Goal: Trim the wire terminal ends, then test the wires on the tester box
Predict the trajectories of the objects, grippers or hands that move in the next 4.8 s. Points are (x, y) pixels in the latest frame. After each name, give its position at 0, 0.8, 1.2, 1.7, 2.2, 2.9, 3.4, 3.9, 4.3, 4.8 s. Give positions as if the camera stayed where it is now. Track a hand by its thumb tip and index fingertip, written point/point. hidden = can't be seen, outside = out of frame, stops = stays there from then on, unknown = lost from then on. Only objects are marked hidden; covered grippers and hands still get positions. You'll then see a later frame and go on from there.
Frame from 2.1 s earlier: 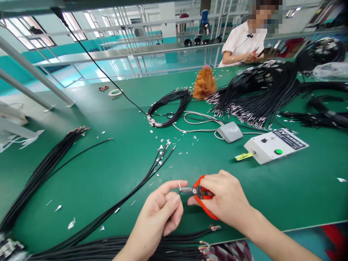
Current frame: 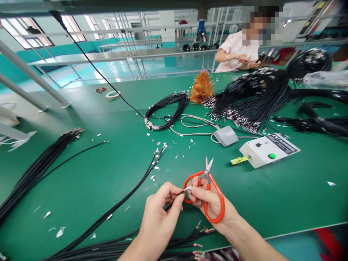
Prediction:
orange-handled scissors: (206, 190) (211, 191) (201, 205) (203, 206) (204, 205) (206, 189) (207, 184) (205, 191) (203, 190) (206, 190)
black cable with stripped end: (177, 196) (176, 190) (177, 190) (179, 192) (173, 188) (181, 196) (179, 190) stops
left hand: (184, 194)/(184, 201) (181, 190)/(180, 191) (183, 190)/(181, 193) (184, 193)/(180, 198) (178, 188)/(175, 194) (186, 195)/(183, 203) (185, 192)/(177, 198) (183, 190)/(177, 197) (185, 190)/(179, 198) (181, 188)/(178, 197)
right hand: (191, 190)/(194, 192) (191, 191)/(198, 191) (183, 210)/(205, 208) (182, 213)/(204, 213) (187, 205)/(211, 209) (184, 194)/(197, 192) (190, 182)/(195, 179) (185, 189)/(196, 189) (181, 189)/(191, 190) (185, 186)/(193, 187)

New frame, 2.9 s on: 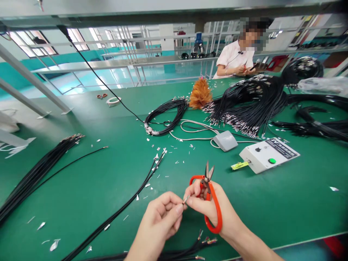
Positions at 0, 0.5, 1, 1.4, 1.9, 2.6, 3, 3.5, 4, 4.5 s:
orange-handled scissors: (208, 196) (209, 190) (207, 198) (204, 197) (207, 197) (203, 201) (200, 201) (194, 203) stops
black cable with stripped end: (182, 204) (180, 197) (180, 197) (180, 199) (178, 198) (177, 199) (173, 197) (174, 199) (175, 201) (176, 201)
left hand: (187, 202)/(184, 211) (186, 199)/(178, 206) (184, 197)/(178, 205) (186, 197)/(180, 206) (181, 195)/(179, 205) (180, 197)/(181, 186) (177, 194)/(179, 189) (178, 195)/(180, 191) (180, 198)/(181, 193) (181, 198)/(183, 194)
right hand: (185, 201)/(198, 199) (190, 189)/(196, 186) (186, 197)/(197, 196) (182, 196)/(192, 197) (186, 193)/(195, 194) (183, 194)/(191, 197) (183, 199)/(191, 199) (182, 200)/(196, 205) (183, 202)/(198, 206) (183, 202)/(199, 209)

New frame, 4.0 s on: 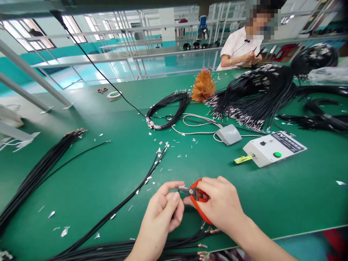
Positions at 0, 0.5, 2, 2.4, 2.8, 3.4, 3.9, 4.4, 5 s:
orange-handled scissors: (198, 196) (198, 197) (209, 195) (211, 197) (200, 202) (197, 198) (207, 193) (212, 177) (205, 175)
black cable with stripped end: (178, 193) (179, 194) (179, 194) (181, 195) (184, 196) (179, 196) (180, 195) (186, 218) (186, 218)
black cable with stripped end: hidden hidden hidden hidden hidden hidden hidden (159, 157) (175, 174)
left hand: (182, 190)/(184, 186) (184, 191)/(185, 187) (181, 190)/(183, 184) (184, 194)/(181, 181) (188, 198)/(184, 184) (182, 194)/(182, 182) (184, 195)/(186, 184) (158, 160)/(160, 162) (179, 175)/(182, 177)
right hand: (186, 195)/(200, 198) (185, 195)/(202, 201) (192, 188)/(199, 197) (187, 192)/(200, 195) (190, 199)/(192, 204) (188, 194)/(197, 197) (197, 179)/(200, 194) (208, 158)/(204, 173) (189, 171)/(190, 177)

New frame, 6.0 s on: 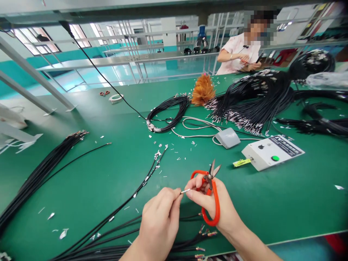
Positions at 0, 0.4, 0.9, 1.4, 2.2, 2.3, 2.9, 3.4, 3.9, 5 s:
orange-handled scissors: (209, 191) (206, 200) hidden hidden (204, 191) (205, 190) (209, 189) (207, 192) (204, 200) (196, 195)
black cable with stripped end: (180, 194) (174, 190) (178, 191) (176, 188) (181, 194) (185, 203) (182, 192) (179, 191) (180, 191) (175, 192)
left hand: (180, 197)/(185, 200) (177, 189)/(176, 196) (184, 192)/(178, 200) (180, 190)/(175, 198) (184, 195)/(182, 205) (186, 198)/(186, 211) (185, 192)/(182, 196) (182, 190)/(180, 187) (181, 192)/(183, 185) (180, 190)/(180, 185)

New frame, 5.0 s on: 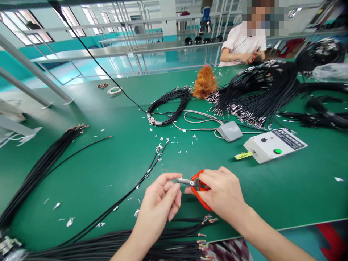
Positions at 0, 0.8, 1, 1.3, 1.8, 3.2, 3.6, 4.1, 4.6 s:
orange-handled scissors: (198, 186) (211, 174) (213, 173) (213, 172) (215, 171) (212, 190) (208, 197) (211, 196) (213, 180)
black cable with stripped end: (177, 183) (184, 186) (189, 195) stops
black cable with stripped end: hidden hidden hidden (154, 160) (181, 170) (181, 177) (186, 180) stops
left hand: (182, 181)/(182, 177) (188, 189)/(192, 181) (176, 179)/(180, 172) (150, 166)/(153, 168) (177, 173)/(181, 172) (183, 176)/(186, 180) (189, 179)/(188, 187) (192, 182)/(189, 191) (188, 181)/(185, 189)
right hand: (186, 186)/(202, 188) (200, 164)/(201, 182) (206, 153)/(201, 172) (207, 156)/(204, 172) (200, 164)/(198, 167) (193, 189)/(204, 188) (189, 198)/(207, 199) (191, 203)/(210, 203) (192, 184)/(203, 185)

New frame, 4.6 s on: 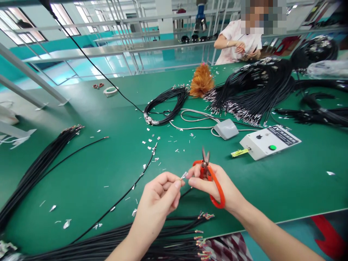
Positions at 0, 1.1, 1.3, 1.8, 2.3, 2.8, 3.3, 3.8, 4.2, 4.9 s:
orange-handled scissors: (208, 178) (205, 183) (217, 180) (208, 180) (205, 180) stops
black cable with stripped end: (181, 180) (184, 198) (188, 192) (182, 183) (180, 182) (180, 180) (180, 181) (179, 180) (181, 182) (178, 181)
left hand: (184, 180)/(181, 187) (187, 200)/(186, 214) (189, 194)/(188, 205) (188, 183)/(181, 190) (183, 180)/(180, 189) stops
right hand: (188, 182)/(199, 183) (184, 195)/(197, 187) (194, 185)/(204, 184) (187, 181)/(196, 177) (184, 177)/(195, 179) (185, 176)/(195, 177) (184, 175)/(194, 177) stops

